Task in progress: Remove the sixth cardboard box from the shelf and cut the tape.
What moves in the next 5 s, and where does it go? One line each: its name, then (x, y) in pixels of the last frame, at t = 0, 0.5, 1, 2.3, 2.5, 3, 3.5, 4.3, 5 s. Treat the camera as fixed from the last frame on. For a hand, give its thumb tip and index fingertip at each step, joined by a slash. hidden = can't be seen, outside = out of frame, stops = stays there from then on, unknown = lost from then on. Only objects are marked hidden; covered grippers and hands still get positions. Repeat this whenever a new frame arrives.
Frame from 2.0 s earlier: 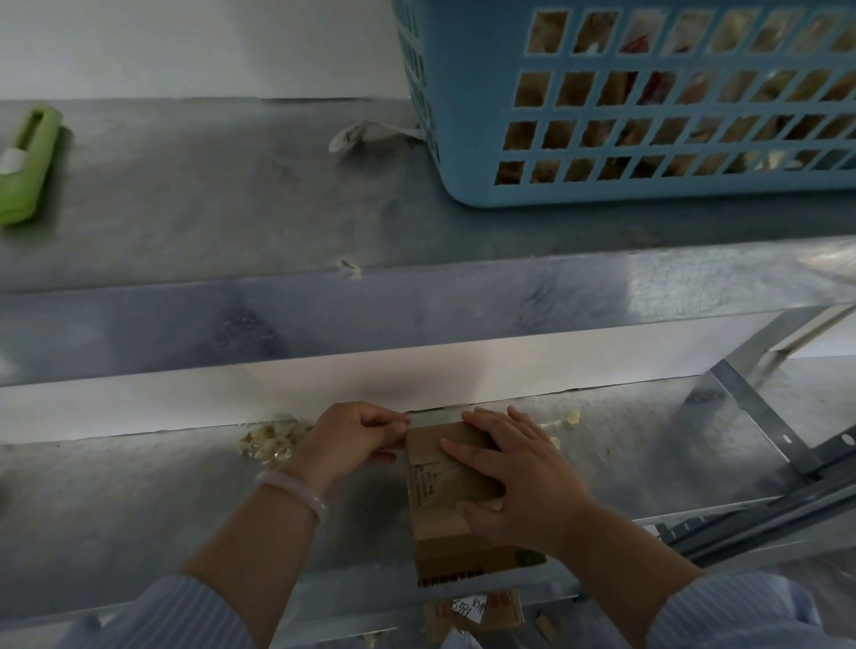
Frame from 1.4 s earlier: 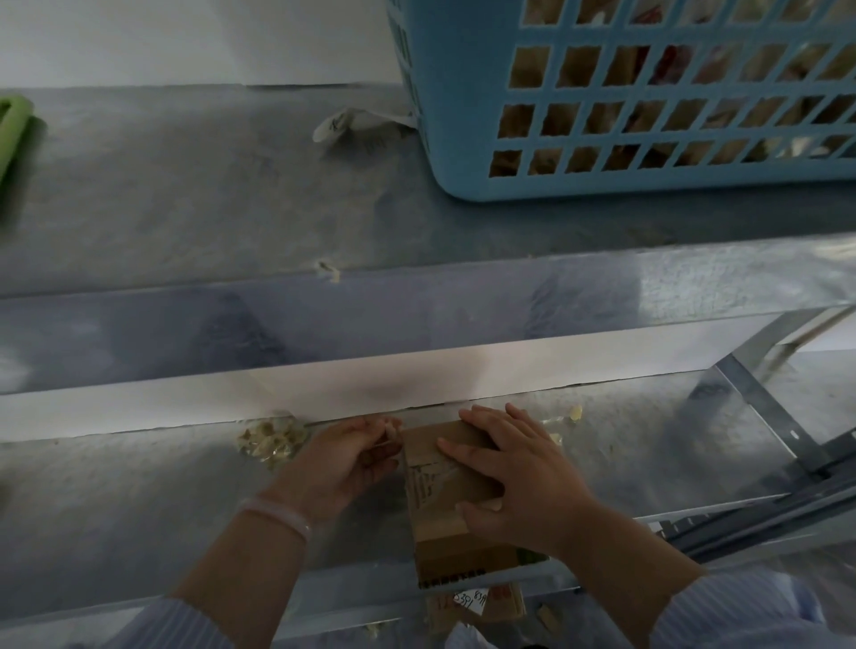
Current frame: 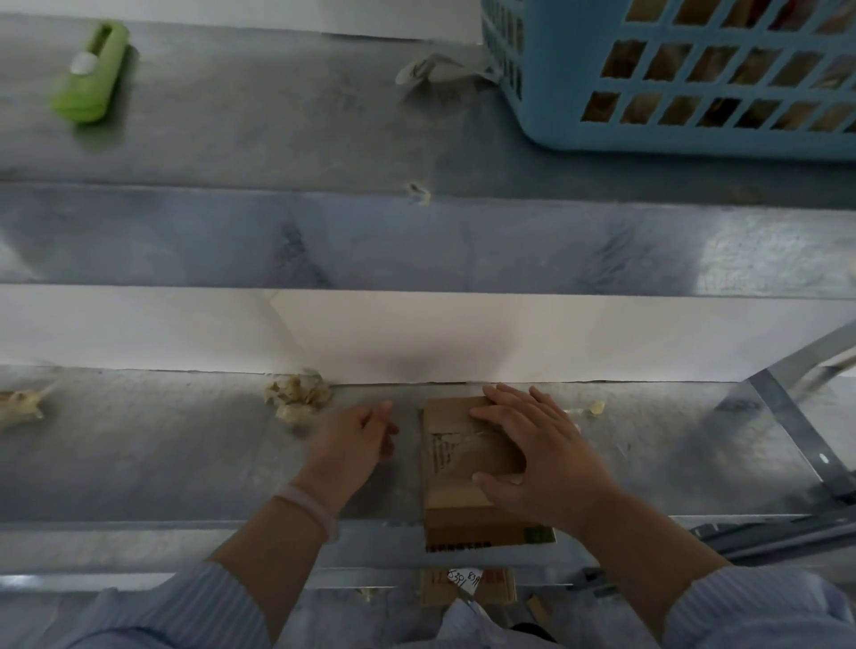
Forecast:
crumpled strip of clear packing tape: hidden hidden hidden (427, 412) (427, 413) (429, 417) (475, 407) (478, 441) (506, 424)
left hand: (389, 401)/(398, 428) (439, 447)/(453, 427) (426, 448)/(440, 438) (424, 396)/(425, 387) (432, 413)/(408, 404) (441, 418)/(432, 435) (470, 400)/(488, 416) (473, 445)/(461, 412) (471, 448)/(468, 411)
right hand: (472, 478)/(469, 407) (472, 474)/(472, 406) (472, 475)/(474, 406) (472, 476)/(470, 410) (475, 477)/(471, 407) (472, 474)/(461, 423) (477, 420)/(464, 423) (495, 445)/(480, 436) (519, 410)/(520, 421)

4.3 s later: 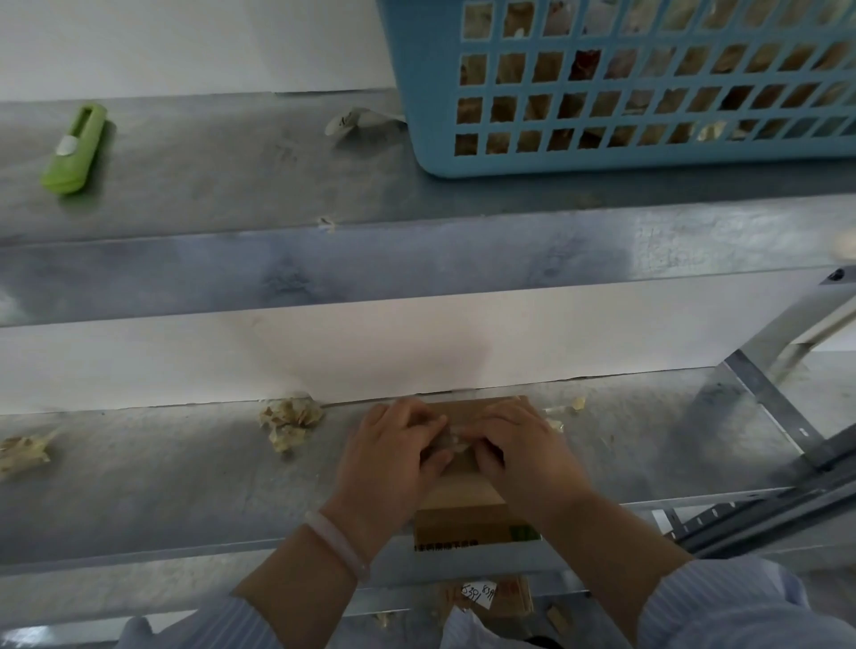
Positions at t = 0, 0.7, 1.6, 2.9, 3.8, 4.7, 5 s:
small brown cardboard box with shipping label: (471, 478) (472, 477) (477, 477) (486, 474) (488, 474) (496, 473) (497, 476)
crumpled strip of clear packing tape: (457, 442) (482, 423) (502, 430) hidden hidden hidden hidden
left hand: (452, 446)/(441, 416) (451, 449)/(448, 416) (448, 452)/(453, 408) (479, 445)/(470, 418) (477, 444)/(476, 420) (480, 441)/(478, 412) (485, 442)/(479, 412)
right hand: (474, 444)/(459, 437) (493, 409)/(495, 419) (493, 416)/(490, 413) (512, 428)/(516, 434) (557, 427)/(556, 432) (540, 434)/(548, 431) (557, 434)/(561, 436)

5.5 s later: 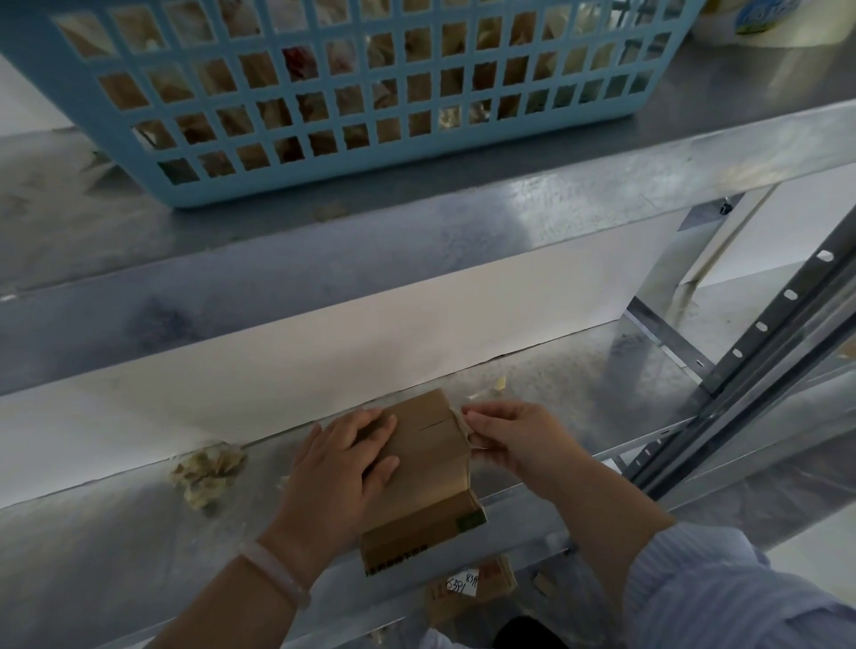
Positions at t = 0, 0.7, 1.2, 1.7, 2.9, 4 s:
small brown cardboard box with shipping label: (417, 479) (416, 480) (415, 480) (415, 482) (391, 478) (432, 440)
left hand: (393, 451)/(391, 420) (392, 453)/(392, 418) (389, 452)/(391, 419) (391, 456)/(393, 421) (310, 456)/(333, 454) (340, 518)/(385, 455)
right hand: (466, 422)/(459, 417) (462, 426)/(465, 426) (461, 424)/(454, 423) (462, 438)/(465, 417) (448, 425)/(442, 420) (505, 391)/(467, 393)

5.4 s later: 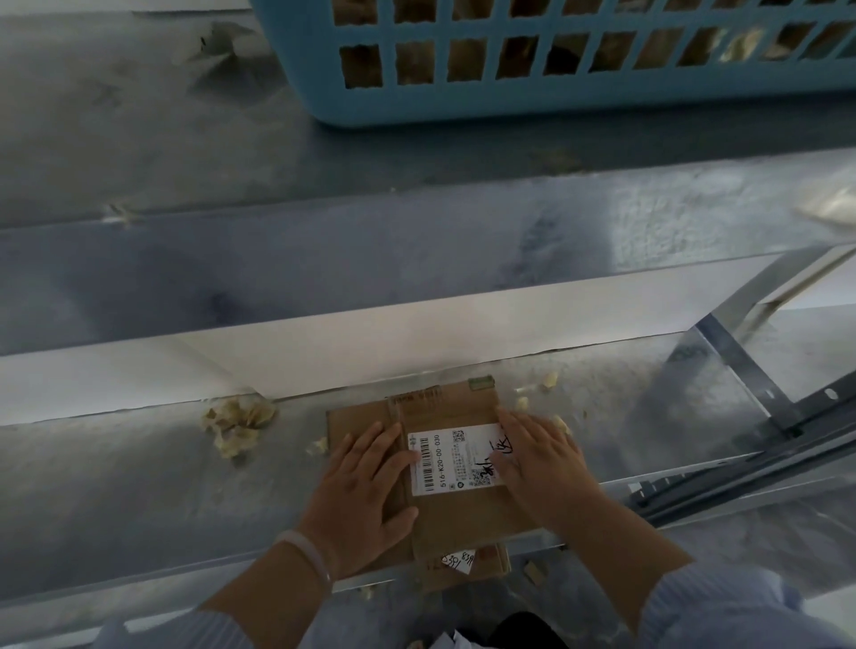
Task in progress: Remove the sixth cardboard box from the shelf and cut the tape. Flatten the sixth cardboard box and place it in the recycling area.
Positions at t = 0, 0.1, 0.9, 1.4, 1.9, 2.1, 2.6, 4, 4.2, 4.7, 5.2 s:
small brown cardboard box with shipping label: (431, 471) (431, 471) (429, 467) (418, 458) (431, 475) (441, 487) (463, 526) (314, 569) (137, 630) outside outside
left hand: (415, 511)/(412, 459) (414, 510)/(413, 459) (429, 500)/(410, 439) (425, 485)/(404, 424) (383, 517)/(350, 484) (385, 510)/(349, 464) (368, 515)/(358, 473) outside/(162, 641) outside outside outside
right hand: (492, 444)/(500, 399) (496, 431)/(504, 387) (442, 472)/(452, 427) (425, 460)/(446, 416) (488, 488)/(507, 448) (508, 493)/(514, 475) (539, 520)/(547, 520) (409, 521)/(423, 527) (266, 554)/(278, 560) outside outside

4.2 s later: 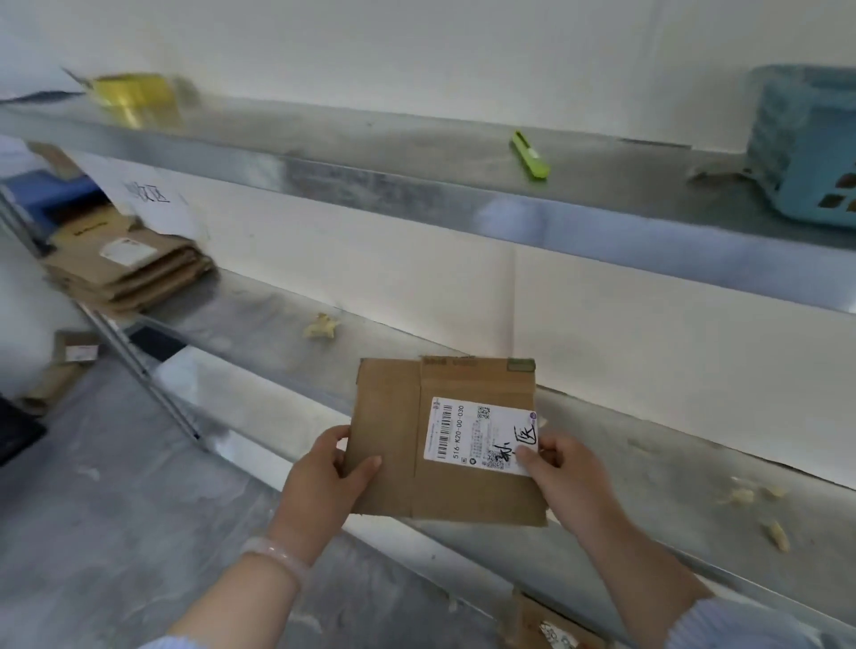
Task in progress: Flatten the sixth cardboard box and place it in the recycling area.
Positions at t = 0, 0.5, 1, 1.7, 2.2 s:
small brown cardboard box with shipping label: (445, 440) (183, 374) (142, 312) (102, 253) (98, 251)
left hand: (377, 455)/(358, 431) (103, 393)/(87, 375) (79, 323)/(66, 313) (50, 250)/(47, 243) (70, 238)/(77, 226)
right hand: (518, 448)/(524, 456) (254, 372)/(263, 379) (200, 313)/(205, 315) (135, 255)/(145, 260) (117, 249)/(131, 260)

